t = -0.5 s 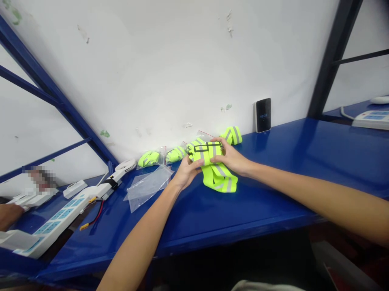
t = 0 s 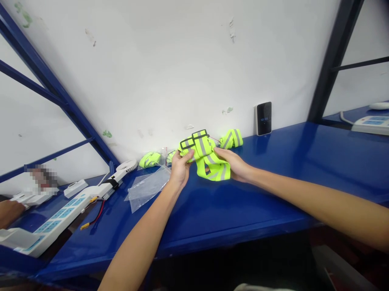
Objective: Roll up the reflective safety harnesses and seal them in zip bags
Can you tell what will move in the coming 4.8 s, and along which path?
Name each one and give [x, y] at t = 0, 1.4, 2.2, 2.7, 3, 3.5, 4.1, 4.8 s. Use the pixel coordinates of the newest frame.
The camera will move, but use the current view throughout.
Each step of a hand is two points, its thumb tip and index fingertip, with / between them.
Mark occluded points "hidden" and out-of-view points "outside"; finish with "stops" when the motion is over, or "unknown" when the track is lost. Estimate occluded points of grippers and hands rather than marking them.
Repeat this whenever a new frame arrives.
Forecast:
neon yellow reflective harness: [205, 154] [196, 154] [201, 156] [202, 157] [202, 156] [217, 171] [198, 158] [206, 159]
left hand: [195, 151]/[191, 144] [195, 151]/[186, 147] [203, 157]/[196, 151] [204, 158]/[197, 152] [205, 159]/[195, 150] [217, 166]/[209, 156] [200, 159]/[194, 151] [207, 167]/[201, 154]
right hand: [213, 149]/[205, 153] [216, 166]/[203, 155] [213, 165]/[208, 165] [212, 166]/[203, 160] [211, 163]/[207, 154] [223, 144]/[214, 136] [208, 173]/[203, 165] [208, 160]/[206, 159]

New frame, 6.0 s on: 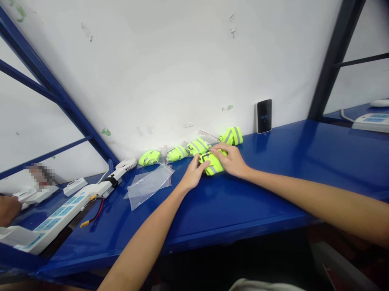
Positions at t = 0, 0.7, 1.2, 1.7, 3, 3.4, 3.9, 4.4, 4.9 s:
neon yellow reflective harness: [211, 163] [210, 159] [213, 163] [216, 162] [217, 160] [217, 154] [220, 148] [215, 161] [214, 166]
clear zip bag: [150, 186] [150, 186] [150, 186] [149, 183] [161, 185] [170, 185] [183, 175] stops
left hand: [210, 161]/[207, 160] [210, 162]/[203, 154] [201, 165]/[199, 160] [177, 174]/[169, 157] [178, 176]/[171, 160] [189, 173]/[182, 150] [199, 171]/[195, 149] [219, 177]/[216, 147] [215, 177]/[219, 149]
right hand: [213, 151]/[210, 152] [210, 150]/[209, 150] [208, 156]/[210, 153] [210, 161]/[209, 155] [211, 157]/[212, 151] [216, 143]/[216, 143] [220, 137]/[220, 138] [212, 149]/[214, 153] [215, 151]/[207, 151]

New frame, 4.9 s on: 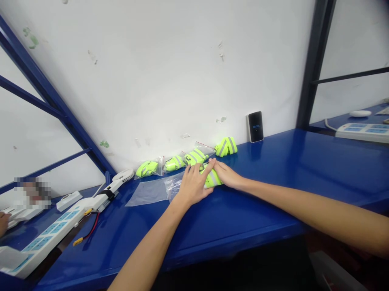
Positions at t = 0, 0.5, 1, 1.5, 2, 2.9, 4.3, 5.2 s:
neon yellow reflective harness: [210, 176] [204, 177] [201, 180] [189, 182] [194, 186] [204, 193] [212, 195] [214, 195]
clear zip bag: [177, 186] [174, 185] [179, 186] [178, 183] [177, 183] [201, 188] [211, 192] [210, 192]
left hand: [211, 187]/[214, 160] [205, 187]/[208, 161] [208, 189]/[216, 167] [200, 185]/[208, 167] [194, 174]/[199, 157] [192, 164]/[198, 164] [193, 173]/[194, 178] [199, 172]/[199, 171]
right hand: [210, 161]/[203, 162] [206, 170]/[205, 167] [206, 176]/[204, 173] [212, 189]/[194, 186] [204, 186]/[192, 176] [202, 172]/[195, 175] [212, 172]/[212, 173] [208, 171]/[206, 173]

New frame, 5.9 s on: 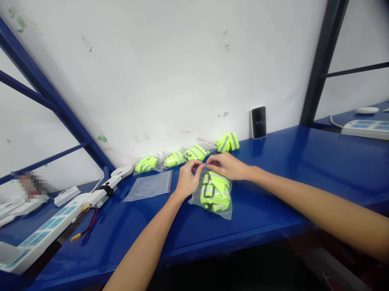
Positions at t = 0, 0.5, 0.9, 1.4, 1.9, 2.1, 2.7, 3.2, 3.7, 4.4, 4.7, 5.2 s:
neon yellow reflective harness: [215, 192] [216, 194] [214, 198] [212, 198] [210, 199] [208, 197] [210, 197] [214, 210] [215, 212] [217, 201] [207, 192] [192, 161]
clear zip bag: [213, 190] [214, 192] [212, 196] [210, 195] [210, 196] [208, 194] [210, 195] [214, 209] [215, 210] [216, 198] [206, 188] [193, 159]
left hand: [203, 166]/[204, 166] [205, 169]/[206, 171] [201, 168]/[204, 170] [198, 170]/[197, 175] [198, 171]/[198, 175] [197, 171]/[196, 175] [198, 180]/[197, 183] [204, 181]/[202, 185] [204, 180]/[203, 183] [198, 176]/[187, 185] [172, 157]/[173, 165] [175, 167]/[176, 170]
right hand: [208, 168]/[207, 168] [208, 169]/[207, 171] [211, 170]/[213, 174] [212, 172]/[216, 175] [207, 172]/[209, 174] [211, 170]/[213, 173] [211, 172]/[213, 174] [207, 178]/[208, 180] [206, 178]/[205, 179] [211, 170]/[214, 173] [203, 157]/[205, 159] [205, 151]/[207, 149]

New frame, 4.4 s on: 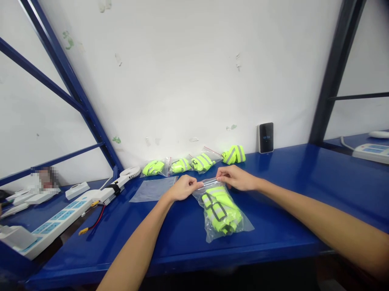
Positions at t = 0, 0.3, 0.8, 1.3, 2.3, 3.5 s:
neon yellow reflective harness: [222, 210] [213, 200] [199, 168] [193, 155] stops
clear zip bag: [221, 208] [211, 197] [200, 167] [195, 153] stops
neon yellow reflective harness: [234, 154] [234, 154] [234, 154] [234, 154] [231, 159] [214, 196]
left hand: [205, 184]/[193, 191] [181, 163]/[181, 171] [182, 172]/[183, 175] [175, 168]/[176, 168] [194, 181]/[196, 183] [205, 190]/[206, 182]
right hand: [218, 179]/[220, 182] [210, 166]/[212, 168] [212, 160]/[214, 158] [202, 149]/[205, 148] [236, 156]/[232, 152] [218, 170]/[211, 165]

